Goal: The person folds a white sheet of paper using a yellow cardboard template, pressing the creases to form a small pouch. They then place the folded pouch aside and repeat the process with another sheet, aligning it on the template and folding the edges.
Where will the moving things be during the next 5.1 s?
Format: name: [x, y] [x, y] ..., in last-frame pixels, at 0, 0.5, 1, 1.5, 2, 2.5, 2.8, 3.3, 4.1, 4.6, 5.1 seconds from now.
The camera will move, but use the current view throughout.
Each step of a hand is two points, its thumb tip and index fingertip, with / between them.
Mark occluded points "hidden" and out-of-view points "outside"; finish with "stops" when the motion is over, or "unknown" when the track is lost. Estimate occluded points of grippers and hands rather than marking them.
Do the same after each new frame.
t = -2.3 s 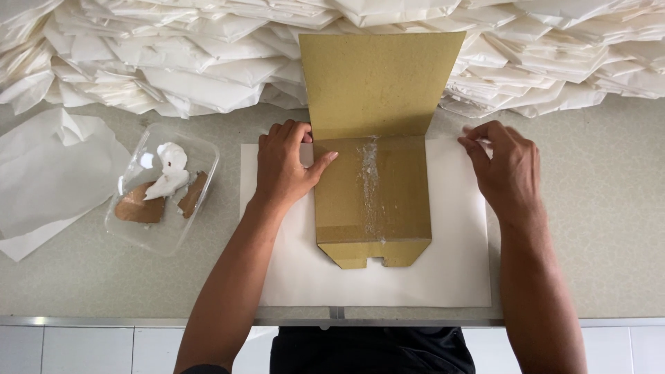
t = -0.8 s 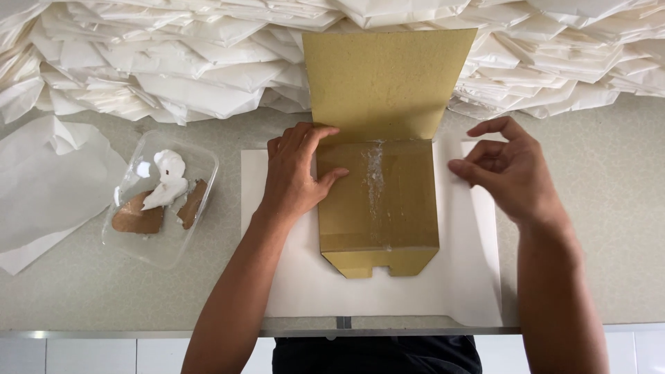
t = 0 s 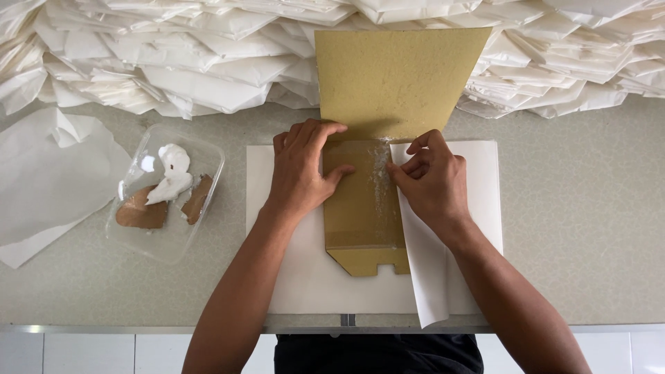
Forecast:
white paper sheet: [359, 231] [377, 229] [378, 227] [377, 225] [363, 229] [356, 230] [356, 229] [361, 229] [379, 228] [381, 227] [368, 231]
left hand: [352, 171]/[343, 126] [354, 168]/[342, 130] [354, 169]/[342, 130] [352, 169]/[341, 129] [354, 168]/[342, 129] [351, 170]/[344, 129] [351, 170]/[343, 129] [354, 170]/[344, 129] [361, 172]/[350, 130] [365, 173]/[354, 132] [367, 175]/[356, 131]
right hand: [392, 167]/[411, 153] [478, 155]/[514, 152] [480, 209]/[506, 186] [485, 209]/[510, 193] [425, 217]/[444, 199] [394, 212]/[404, 198] [391, 211]/[399, 197] [414, 215]/[430, 202] [488, 202]/[513, 192] [495, 202]/[520, 193] [429, 205]/[454, 193]

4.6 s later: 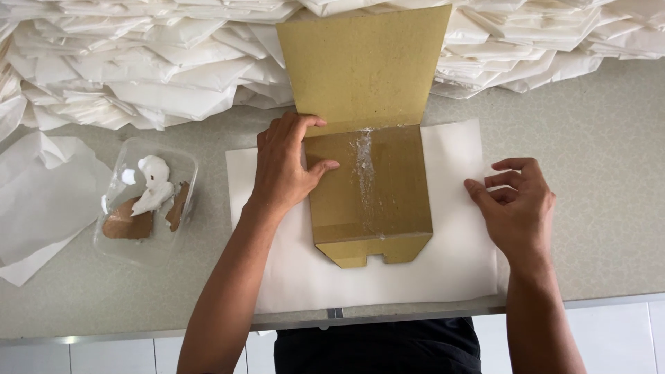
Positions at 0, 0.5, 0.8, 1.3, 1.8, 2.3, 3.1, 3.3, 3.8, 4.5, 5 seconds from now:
white paper sheet: [361, 218] [344, 223] [340, 223] stops
left hand: [338, 166]/[321, 127] [339, 168]/[323, 126] [338, 168]/[323, 124] [345, 164]/[318, 129] [352, 174]/[380, 171] [352, 174]/[373, 176] [351, 174]/[371, 176] stops
right hand: [469, 184]/[495, 172] [400, 193]/[422, 179] [383, 192]/[397, 182] [381, 188]/[390, 184] [371, 215]/[371, 206] [433, 163]/[438, 164] [427, 185]/[434, 188] [428, 204]/[436, 206] [423, 160]/[430, 165] [426, 145]/[433, 149] [434, 231]/[438, 237]

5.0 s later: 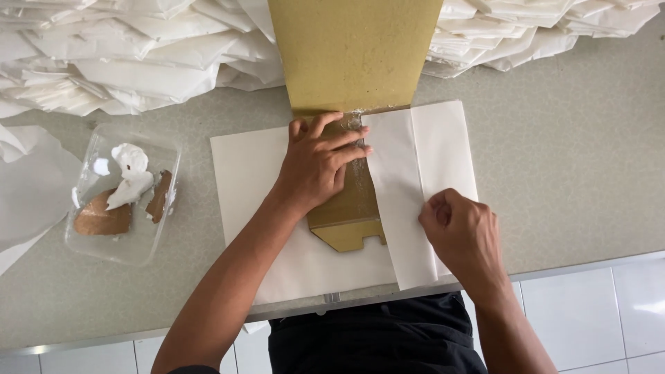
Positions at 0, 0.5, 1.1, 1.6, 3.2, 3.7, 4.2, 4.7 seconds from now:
right hand: [429, 207]/[432, 214] [414, 113]/[419, 117] [425, 202]/[434, 211] [413, 117]/[418, 124] [483, 333]/[445, 332] [390, 174]/[388, 149] [373, 235]/[372, 229] [196, 222]/[176, 217]

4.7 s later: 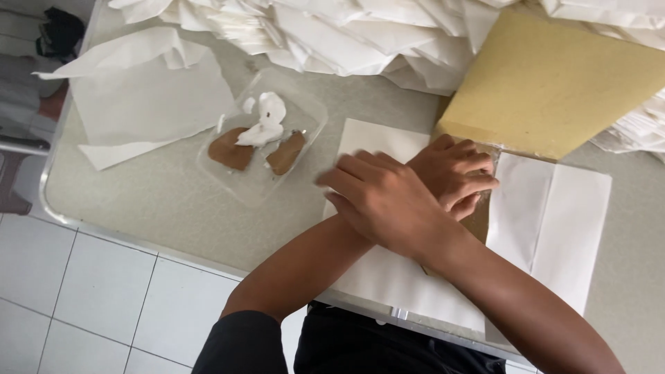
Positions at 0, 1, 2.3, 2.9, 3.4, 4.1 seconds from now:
narrow brown cardboard glue spreader: [287, 152] [311, 137] [333, 112] [561, 163] [530, 173] [528, 173]
clear plastic glue tub: [262, 137] [287, 148] [293, 151] stops
left hand: [474, 192]/[488, 186] [489, 185]/[476, 180] [440, 140]/[433, 156] [454, 134]/[438, 121] [446, 145]/[440, 127] [447, 145]/[442, 132]
right hand: [330, 193]/[318, 181] [319, 138]/[311, 134] [344, 112]/[343, 98] [554, 174]/[561, 169] [545, 166]/[528, 169] [531, 169]/[523, 175]

